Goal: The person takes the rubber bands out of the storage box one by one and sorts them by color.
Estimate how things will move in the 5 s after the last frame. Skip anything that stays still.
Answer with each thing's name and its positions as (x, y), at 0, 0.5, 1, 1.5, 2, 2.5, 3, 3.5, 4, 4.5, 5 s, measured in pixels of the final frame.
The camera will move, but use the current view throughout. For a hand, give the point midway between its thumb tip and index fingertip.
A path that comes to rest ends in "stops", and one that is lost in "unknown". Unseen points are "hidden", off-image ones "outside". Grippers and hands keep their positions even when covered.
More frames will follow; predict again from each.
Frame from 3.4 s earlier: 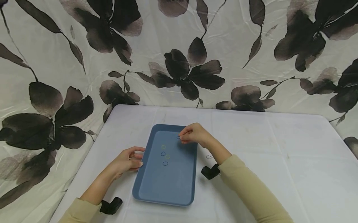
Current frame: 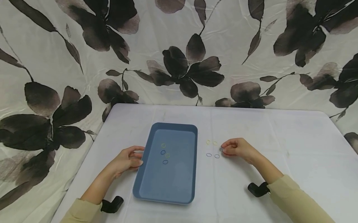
blue rubber band: (221, 150) (224, 153) (225, 155) stops
yellow rubber band: (163, 146) (163, 146) (163, 146) (163, 146) (163, 146) (163, 146) (163, 146) (163, 146) (164, 147) (164, 146) (168, 140)
right hand: (217, 149) (218, 152) (219, 154) (222, 148) (200, 136) (177, 135) (161, 140) (159, 144) (159, 147) (160, 146) (164, 141)

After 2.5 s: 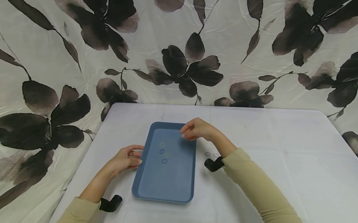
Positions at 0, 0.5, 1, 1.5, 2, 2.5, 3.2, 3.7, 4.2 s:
yellow rubber band: (162, 144) (162, 144) (162, 144) (163, 146) (163, 146) (167, 139) (176, 137) (187, 134) (198, 133)
right hand: (177, 135) (160, 140) (158, 144) (158, 146) (159, 145) (163, 140) (172, 137) (184, 134) (194, 133)

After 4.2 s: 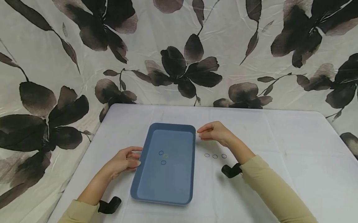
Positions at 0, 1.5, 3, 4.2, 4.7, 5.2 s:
yellow rubber band: (197, 134) (220, 144) stops
right hand: (193, 134) (214, 143) (203, 128) (174, 134) (161, 137) (156, 147)

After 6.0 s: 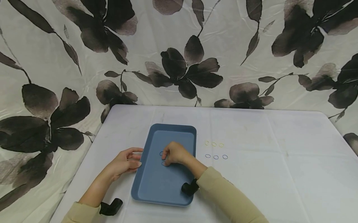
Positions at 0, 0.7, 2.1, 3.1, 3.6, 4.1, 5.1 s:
blue rubber band: (164, 164) (163, 164) (169, 154) (185, 148) (196, 146) (203, 144) (219, 145)
right hand: (159, 162) (159, 164) (164, 151) (180, 146) (190, 144) (198, 144) (214, 144)

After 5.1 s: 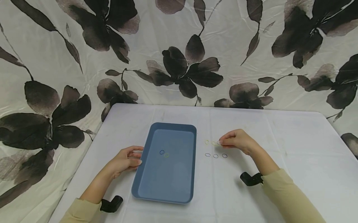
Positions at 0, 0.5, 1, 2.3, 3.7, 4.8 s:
blue rubber band: (219, 142) (225, 145) (228, 149) (232, 156) stops
right hand: (214, 142) (219, 144) (223, 148) (226, 155) (203, 134) (172, 138)

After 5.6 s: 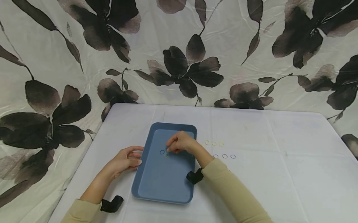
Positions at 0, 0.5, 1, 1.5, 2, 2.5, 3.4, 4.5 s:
yellow rubber band: (167, 155) (167, 155) (167, 156) (167, 154) (167, 149) (171, 143) (183, 137) (200, 135)
right hand: (163, 148) (162, 154) (163, 156) (163, 152) (163, 147) (167, 142) (179, 137) (196, 132)

